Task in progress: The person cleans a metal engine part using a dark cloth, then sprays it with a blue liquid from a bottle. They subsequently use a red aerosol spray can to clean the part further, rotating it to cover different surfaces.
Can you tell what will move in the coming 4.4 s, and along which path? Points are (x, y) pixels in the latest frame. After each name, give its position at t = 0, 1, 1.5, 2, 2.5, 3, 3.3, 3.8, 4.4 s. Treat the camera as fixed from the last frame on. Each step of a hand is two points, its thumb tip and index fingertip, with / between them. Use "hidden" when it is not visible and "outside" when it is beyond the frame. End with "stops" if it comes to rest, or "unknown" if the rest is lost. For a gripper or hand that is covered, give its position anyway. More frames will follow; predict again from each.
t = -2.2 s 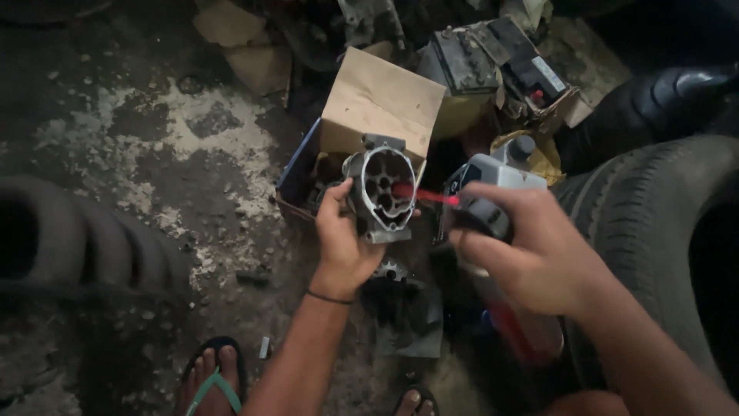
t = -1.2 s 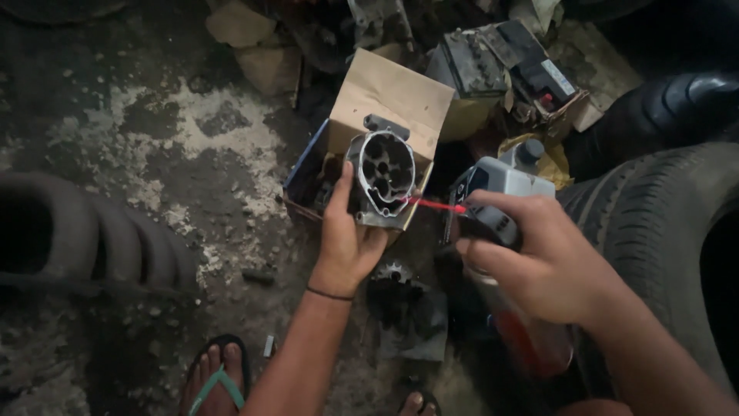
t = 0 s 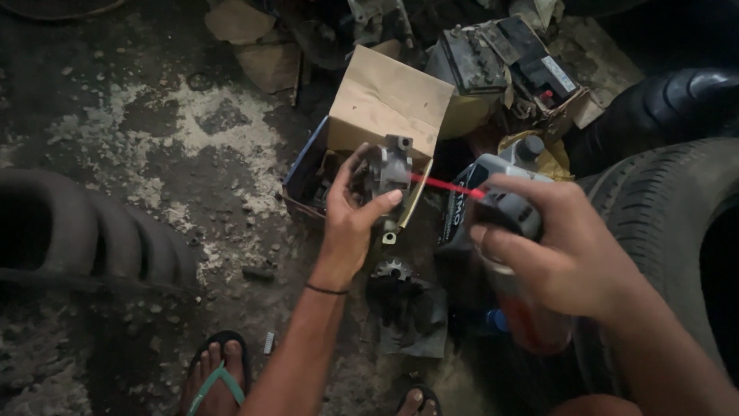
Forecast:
gray metal engine housing with round bores: (390, 185) (393, 180) (392, 184) (400, 187) (403, 185) (407, 182) (413, 184) (411, 184) (407, 180)
left hand: (397, 196)/(371, 147) (427, 213)/(370, 160) (423, 211)/(375, 157) (420, 201)/(388, 158) (413, 186)/(397, 167) (398, 183)/(390, 168) (386, 180)/(387, 174) (400, 180)/(399, 179) (386, 171)/(391, 163)
right hand: (479, 238)/(475, 245) (492, 215)/(487, 223) (498, 216)/(486, 222) (488, 218)/(496, 231) (479, 224)/(488, 234) (474, 223)/(483, 233) (474, 227)/(481, 238) (469, 230)/(482, 243) (465, 242)/(471, 254)

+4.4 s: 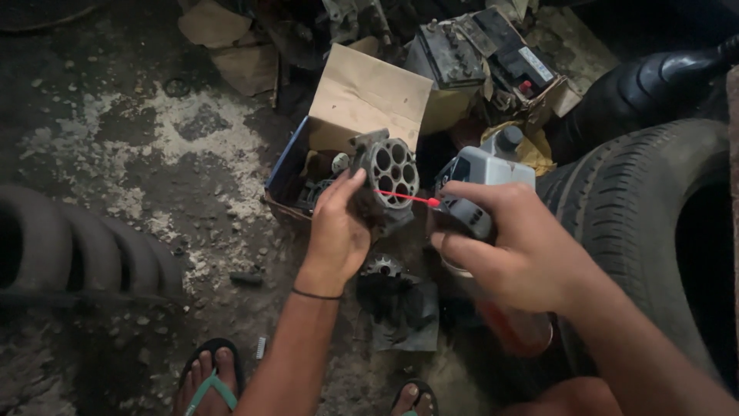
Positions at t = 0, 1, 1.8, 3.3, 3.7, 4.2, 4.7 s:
gray metal engine housing with round bores: (385, 179) (375, 173) (370, 170) (367, 167) (364, 165) (363, 169) (357, 172)
red and white aerosol can with red straw: (497, 277) (495, 281) (500, 285) (508, 287) stops
left hand: (363, 172)/(367, 163) (352, 170)/(364, 160) (343, 167)/(359, 160) (334, 165)/(345, 156) (326, 164)/(359, 154) (324, 166)/(353, 154) (318, 167)/(356, 159)
right hand: (438, 238)/(445, 250) (435, 244)/(437, 254) (437, 246)/(427, 251) (434, 250)/(420, 248) (438, 252)/(441, 260) (436, 252)/(433, 247) (438, 253)/(442, 258)

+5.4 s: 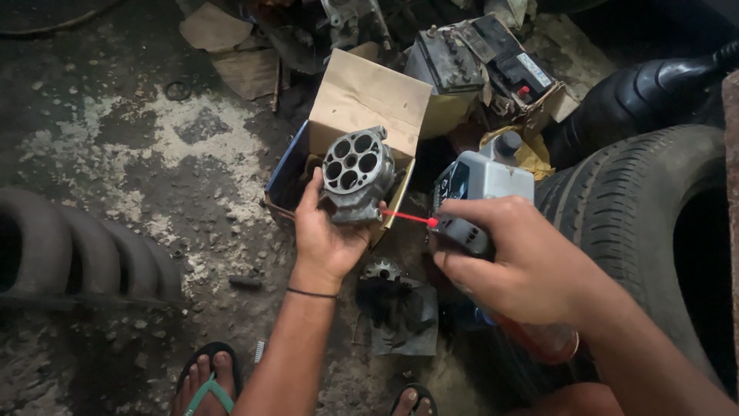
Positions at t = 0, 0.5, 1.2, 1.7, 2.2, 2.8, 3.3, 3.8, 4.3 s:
gray metal engine housing with round bores: (357, 176) (361, 181) (366, 183) (370, 184) (370, 183) (375, 184) stops
red and white aerosol can with red straw: (509, 291) (513, 285) (515, 272) (517, 274) (515, 280) (517, 281) (515, 280) (514, 284) (512, 286)
left hand: (318, 169)/(362, 164) (323, 172)/(362, 163) (328, 169)/(362, 167) (331, 170)/(368, 169) (329, 171)/(356, 163) (337, 176)/(360, 166) (338, 178)/(359, 166) (342, 178)/(360, 166) (347, 180)/(362, 171)
right hand: (441, 258)/(434, 265) (449, 249)/(456, 260) (453, 235)/(468, 244) (462, 234)/(462, 238) (458, 234)/(458, 245) (447, 243)/(451, 253) (450, 244)/(452, 252) (442, 247)/(433, 245) (446, 247)/(443, 255)

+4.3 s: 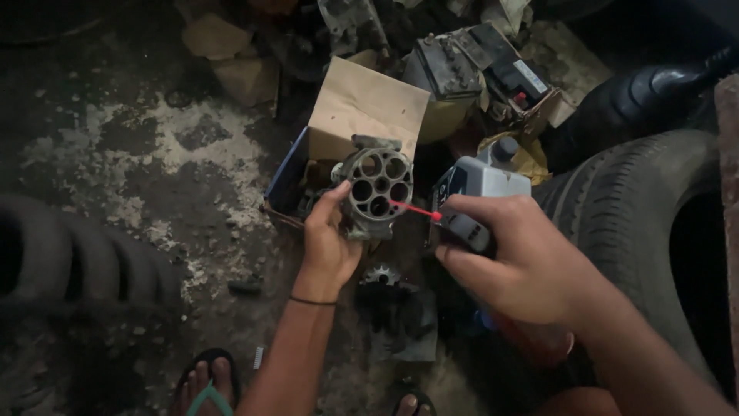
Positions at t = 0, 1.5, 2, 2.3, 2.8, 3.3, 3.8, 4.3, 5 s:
gray metal engine housing with round bores: (376, 187) (385, 192) (386, 199) (385, 200) (380, 201) (378, 192) (372, 200) (368, 190) (358, 186)
red and white aerosol can with red straw: (508, 289) (517, 274) (522, 271) (523, 272) (515, 276) (509, 277) stops
left hand: (345, 184)/(361, 175) (359, 192)/(355, 180) (359, 189)/(370, 186) (358, 192)/(363, 185) (361, 192)/(365, 200) (349, 186)/(354, 182) (342, 180)/(349, 177) (340, 176)/(356, 164) (350, 197)/(343, 168)
right hand: (443, 250)/(440, 259) (451, 234)/(457, 243) (454, 231)/(471, 242) (455, 230)/(463, 242) (449, 238)/(457, 246) (450, 240)/(450, 248) (452, 238)/(451, 246) (441, 242)/(427, 242) (441, 242)/(428, 236)

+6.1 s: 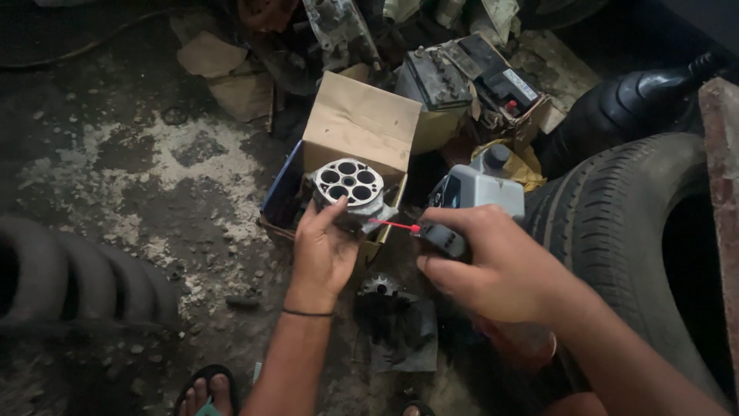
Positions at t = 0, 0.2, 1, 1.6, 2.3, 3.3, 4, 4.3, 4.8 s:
red and white aerosol can with red straw: (488, 296) (492, 289) (492, 294) (494, 289) (496, 285) (484, 280) (494, 276) (491, 280) (490, 282)
left hand: (344, 200)/(338, 174) (350, 197)/(338, 172) (328, 186)/(350, 184) (315, 185)/(345, 183) (315, 188)/(342, 190) (346, 196)/(351, 175) (376, 221)/(347, 163) (380, 226)/(347, 164) (370, 210)/(344, 167)
right hand: (422, 263)/(407, 267) (418, 259)/(420, 269) (427, 254)/(408, 252) (422, 251)/(418, 256) (428, 245)/(415, 241) (432, 249)/(437, 256) (435, 234)/(444, 247) (436, 238)/(438, 249) (438, 242)/(441, 251)

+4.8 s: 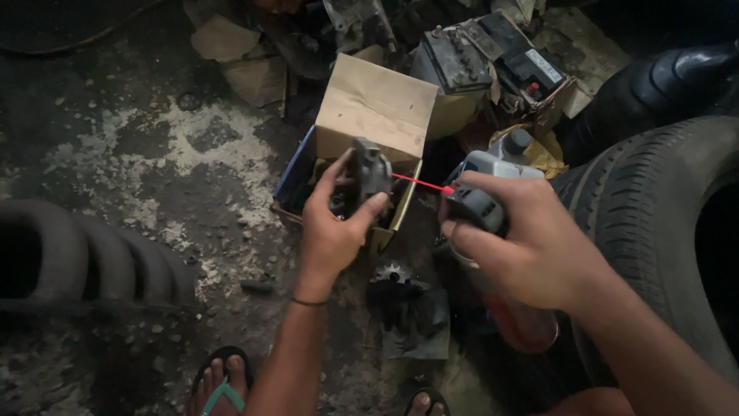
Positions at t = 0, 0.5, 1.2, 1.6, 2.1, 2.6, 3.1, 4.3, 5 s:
gray metal engine housing with round bores: (368, 183) (360, 192) (376, 193) (399, 201) (418, 240) (429, 262) (429, 271) (426, 276) (426, 276)
red and white aerosol can with red straw: (505, 272) (508, 275) (514, 279) (530, 289) (556, 309) (555, 306) (544, 297) (495, 288) (483, 283)
left hand: (381, 197)/(354, 153) (349, 179)/(348, 166) (364, 195)/(372, 169) (417, 224)/(395, 167) (433, 263)/(422, 227) (445, 282)/(421, 245) (438, 287)/(442, 260) (395, 272)/(382, 277) (402, 274)/(395, 275)
right hand: (450, 230)/(453, 239) (441, 238)/(443, 250) (462, 224)/(469, 242) (476, 220)/(473, 250) (480, 262)/(482, 273) (474, 261)/(479, 271) (467, 260)/(467, 253) (441, 224)/(454, 245) (425, 227)/(437, 196)

